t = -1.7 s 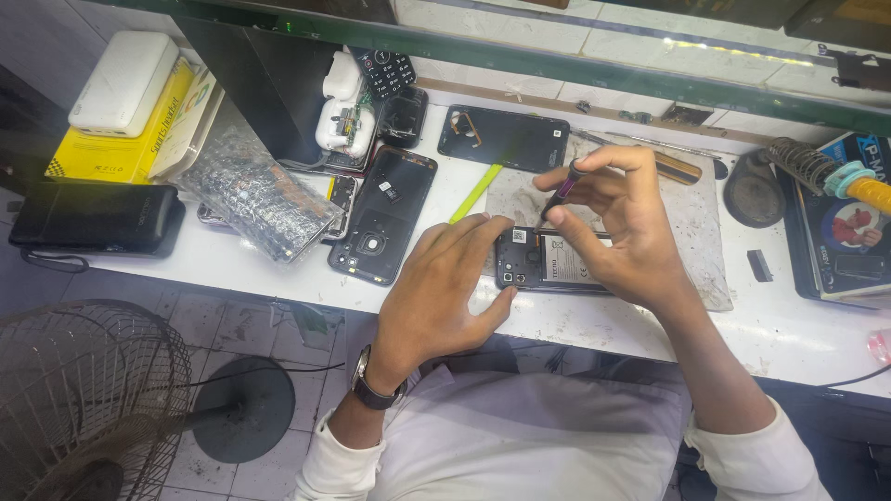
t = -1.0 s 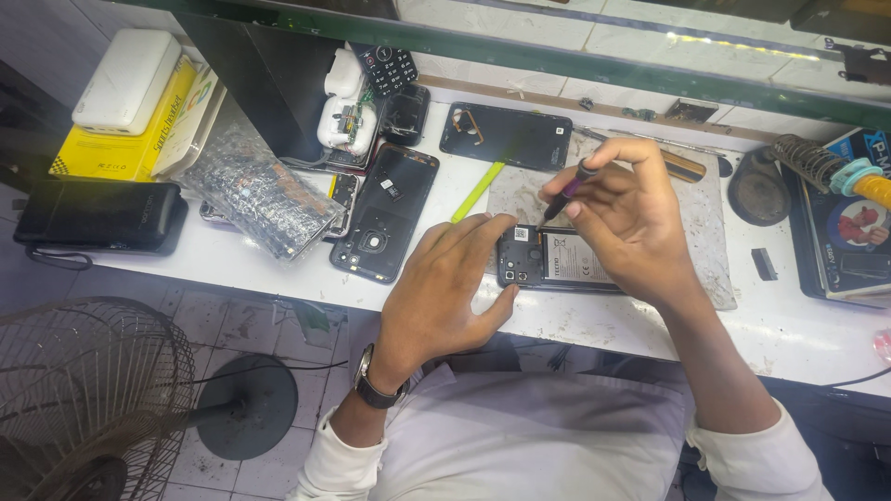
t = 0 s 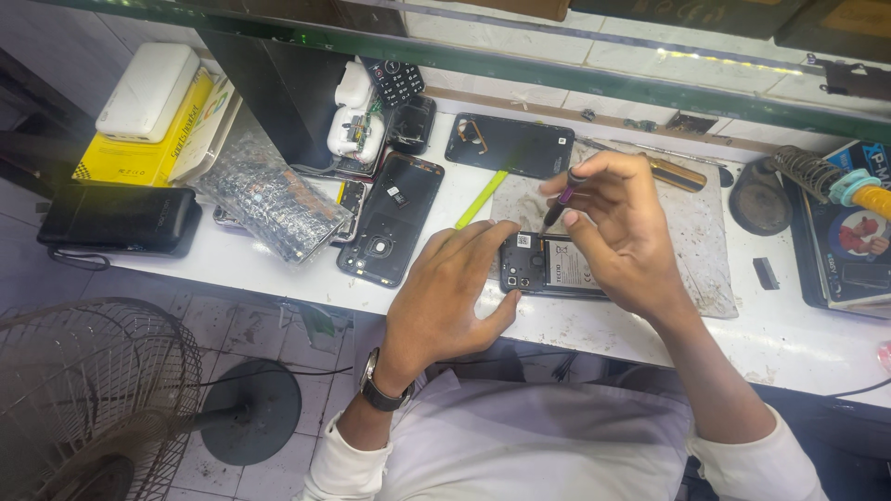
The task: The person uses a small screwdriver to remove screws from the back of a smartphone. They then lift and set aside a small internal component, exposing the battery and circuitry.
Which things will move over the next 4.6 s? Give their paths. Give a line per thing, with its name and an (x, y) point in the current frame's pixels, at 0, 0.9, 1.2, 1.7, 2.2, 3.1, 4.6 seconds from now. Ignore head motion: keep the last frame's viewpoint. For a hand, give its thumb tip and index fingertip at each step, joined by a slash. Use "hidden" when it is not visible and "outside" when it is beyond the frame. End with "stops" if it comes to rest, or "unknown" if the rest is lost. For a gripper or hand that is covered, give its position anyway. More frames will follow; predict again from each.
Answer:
purple precision screwdriver: (562, 200) (565, 193) (569, 194) (567, 191) (591, 179) (745, 217) hidden
left hand: (515, 296)/(509, 223) (516, 297)/(513, 224) (517, 296)/(511, 223) (517, 296)/(511, 225) (518, 295)/(510, 222) (523, 182)/(507, 187) (497, 206)/(515, 178)
right hand: (561, 216)/(579, 170) (556, 216)/(581, 167) (574, 206)/(593, 162) (572, 202)/(588, 158) (585, 191)/(636, 142) (736, 219)/(776, 200) (560, 211)/(614, 174)

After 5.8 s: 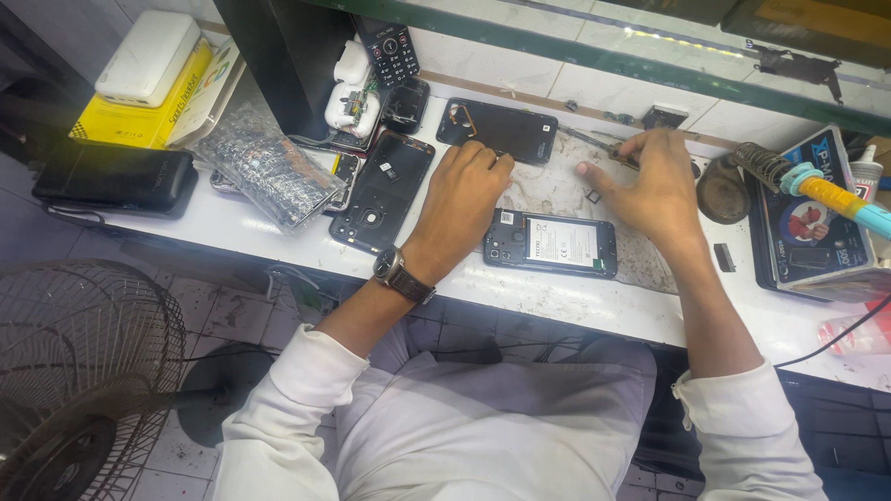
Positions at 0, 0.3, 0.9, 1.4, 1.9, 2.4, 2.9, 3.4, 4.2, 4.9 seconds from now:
purple precision screwdriver: hidden hidden (666, 137) (534, 179) (519, 173) (519, 175) (511, 180) (511, 177) (497, 180) (506, 172)
left hand: (504, 181)/(508, 159) (505, 182)/(508, 160) (484, 177)/(498, 169) (467, 231)/(478, 212) (468, 233)/(479, 215) (467, 232)/(478, 215) (466, 233)/(477, 214) stops
right hand: (582, 176)/(628, 155) (593, 174)/(640, 155) (658, 125)/(671, 100) (522, 181)/(559, 141) (509, 176)/(542, 136) (508, 179)/(536, 139) (504, 187)/(524, 150) (503, 186)/(527, 144) (496, 195)/(511, 146) (504, 184)/(519, 135)

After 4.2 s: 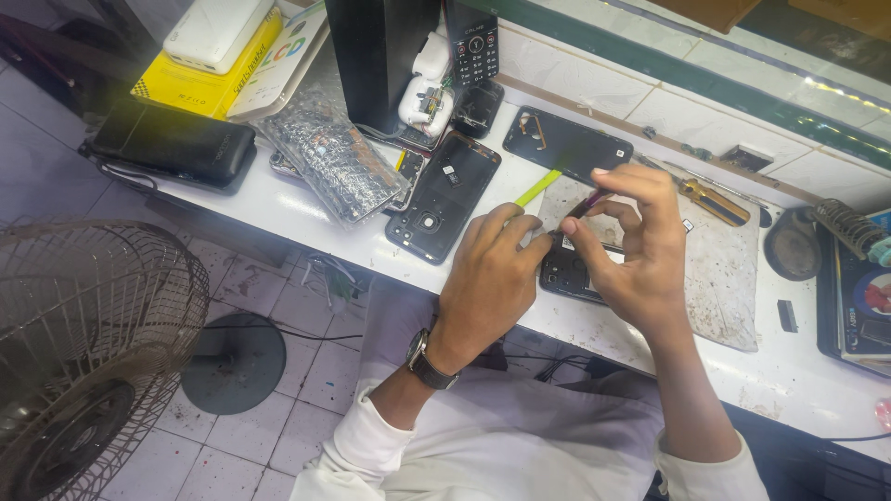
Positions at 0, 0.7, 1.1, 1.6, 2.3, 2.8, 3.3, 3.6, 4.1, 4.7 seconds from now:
purple precision screwdriver: (582, 207) (593, 201) (589, 198) (587, 198) (594, 196) (592, 200) (619, 190) (614, 194) (634, 196) (671, 206)
left hand: (535, 255)/(546, 238) (529, 254)/(540, 235) (531, 254)/(539, 237) (529, 257)/(549, 240) (532, 256)/(542, 240) (530, 254)/(537, 240) (531, 256)/(538, 242) (536, 259)/(549, 239) (578, 283)/(559, 229) (590, 293)/(563, 225)
right hand: (575, 221)/(608, 175) (586, 212)/(617, 165) (581, 215)/(613, 169) (580, 221)/(601, 174) (588, 212)/(610, 165) (588, 208)/(605, 161) (616, 197)/(656, 147) (606, 206)/(646, 156) (625, 206)/(672, 168) (662, 214)/(726, 181)

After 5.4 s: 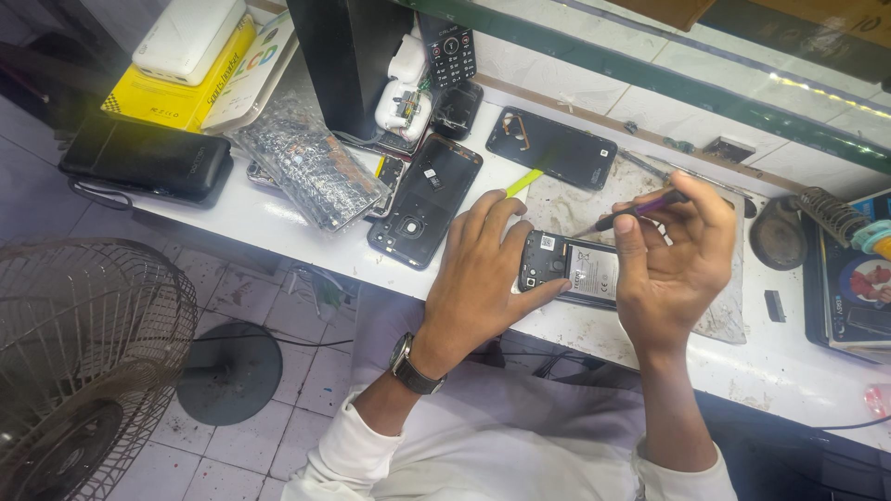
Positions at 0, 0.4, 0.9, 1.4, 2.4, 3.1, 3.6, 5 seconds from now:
purple precision screwdriver: (633, 212) (616, 205) (586, 211) (565, 203) (581, 199) (573, 200) (567, 199) (574, 201)
right hand: (624, 216)/(679, 183) (602, 213)/(650, 170) (579, 223)/(616, 182) (557, 220)/(578, 169) (580, 208)/(604, 164) (562, 215)/(586, 167) (557, 215)/(576, 168) (569, 216)/(585, 172)

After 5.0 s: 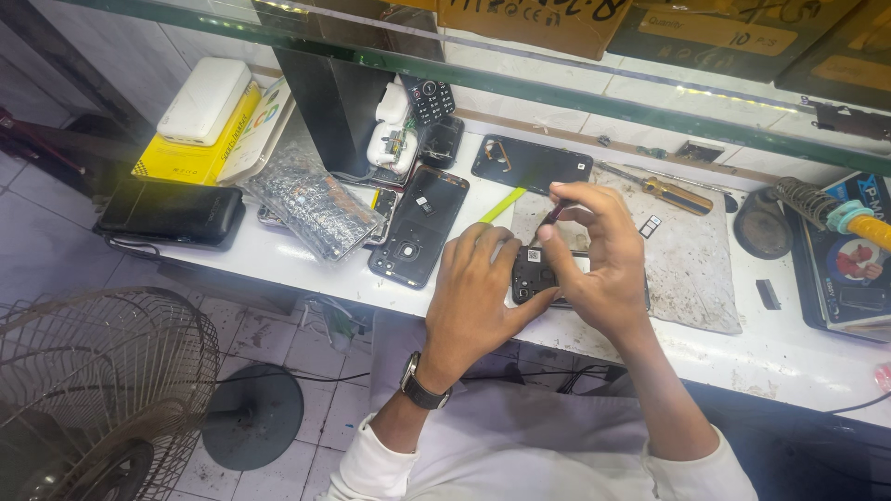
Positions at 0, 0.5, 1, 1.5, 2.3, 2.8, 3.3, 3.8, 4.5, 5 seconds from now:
purple precision screwdriver: (551, 216) (552, 215) (552, 214) (552, 214) (555, 209) (628, 200) (665, 228) (572, 244) (552, 243) (540, 241)
left hand: (554, 296)/(515, 241) (553, 297)/(514, 241) (556, 297)/(515, 242) (555, 296)/(515, 241) (555, 297)/(516, 244) (534, 252)/(528, 249) (497, 247)/(517, 230) (490, 262)/(507, 252) (492, 265)/(503, 254) (490, 270)/(505, 252)
right hand: (549, 230)/(557, 190) (548, 229)/(560, 186) (552, 226)/(559, 185) (547, 226)/(557, 185) (553, 222)/(567, 173) (623, 208)/(674, 161) (643, 233)/(705, 200) (556, 253)/(594, 212) (539, 253)/(567, 215) (535, 253)/(548, 212)

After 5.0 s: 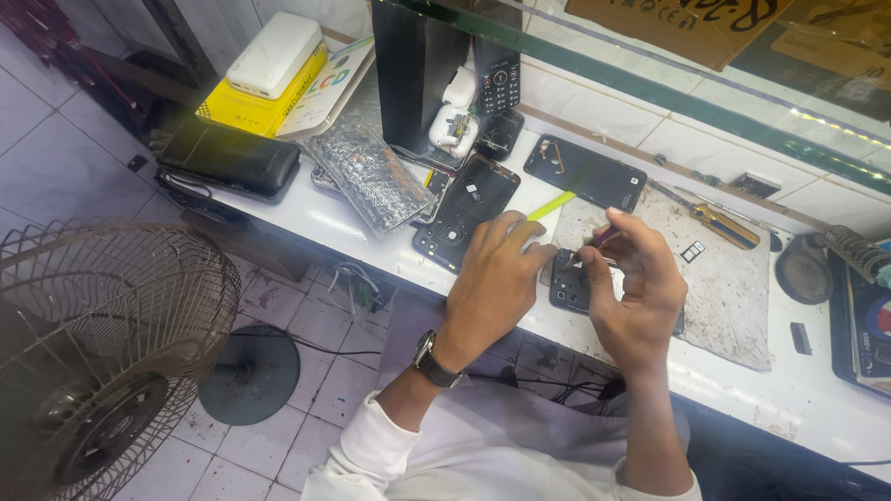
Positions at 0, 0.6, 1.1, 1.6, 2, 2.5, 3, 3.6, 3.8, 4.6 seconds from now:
right hand: (585, 256)/(611, 216) (595, 254)/(621, 216) (595, 255)/(624, 213) (590, 259)/(623, 218) (593, 257)/(623, 212) (594, 258)/(624, 213) (595, 257)/(622, 216) (592, 256)/(629, 215) (604, 255)/(634, 214) (600, 257)/(628, 220)

